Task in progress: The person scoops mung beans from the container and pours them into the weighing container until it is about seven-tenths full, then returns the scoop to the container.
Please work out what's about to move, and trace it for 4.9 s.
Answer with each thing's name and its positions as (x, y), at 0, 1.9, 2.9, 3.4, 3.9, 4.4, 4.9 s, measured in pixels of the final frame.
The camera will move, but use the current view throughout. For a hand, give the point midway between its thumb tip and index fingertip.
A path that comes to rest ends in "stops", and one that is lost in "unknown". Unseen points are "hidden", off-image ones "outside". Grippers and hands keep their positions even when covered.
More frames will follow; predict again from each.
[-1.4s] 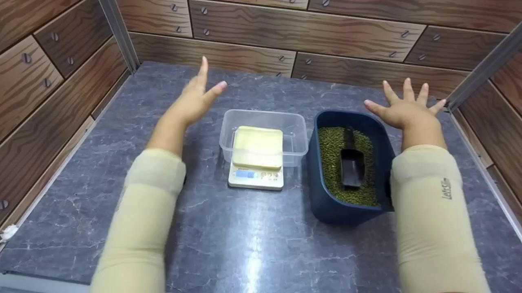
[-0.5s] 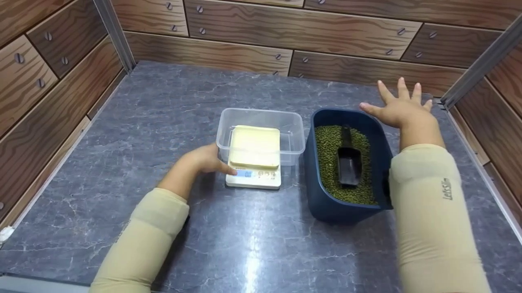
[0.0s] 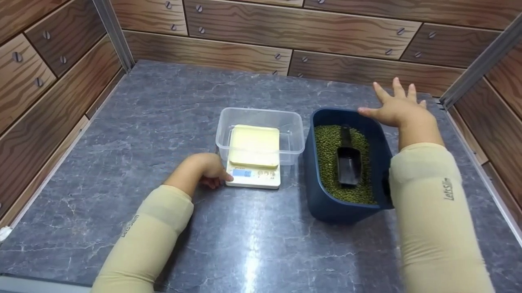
black plastic scoop: (348, 160) (355, 150) (341, 159) (340, 164) (338, 170) (342, 161) (346, 153)
right hand: (369, 101) (363, 133) (344, 159) unknown

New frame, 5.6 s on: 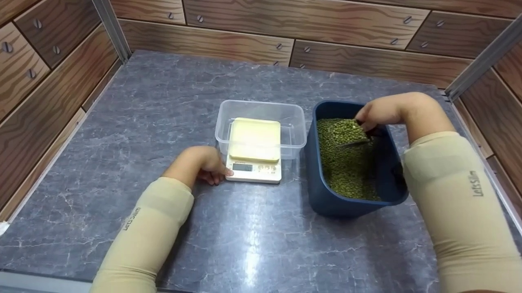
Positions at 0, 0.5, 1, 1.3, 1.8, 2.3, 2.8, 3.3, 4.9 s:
black plastic scoop: (354, 134) (360, 126) (363, 121) (358, 116) (329, 107) (311, 106) (300, 108) (290, 110) (349, 134)
right hand: (371, 131) (376, 127) (380, 125) (375, 119) (346, 113) (333, 113) (320, 111) (310, 107) (355, 132)

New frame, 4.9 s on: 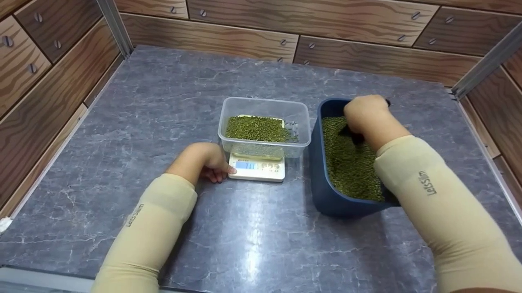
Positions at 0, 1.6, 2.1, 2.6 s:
black plastic scoop: (354, 133) hidden hidden (358, 142)

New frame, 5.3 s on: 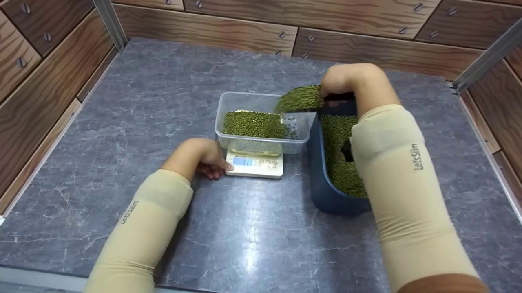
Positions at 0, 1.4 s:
black plastic scoop: (308, 98) (326, 91)
right hand: (333, 105) (350, 91)

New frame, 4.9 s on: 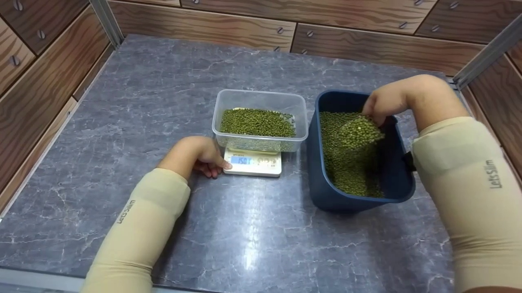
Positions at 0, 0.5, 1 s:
black plastic scoop: (362, 131) (371, 115) (369, 112)

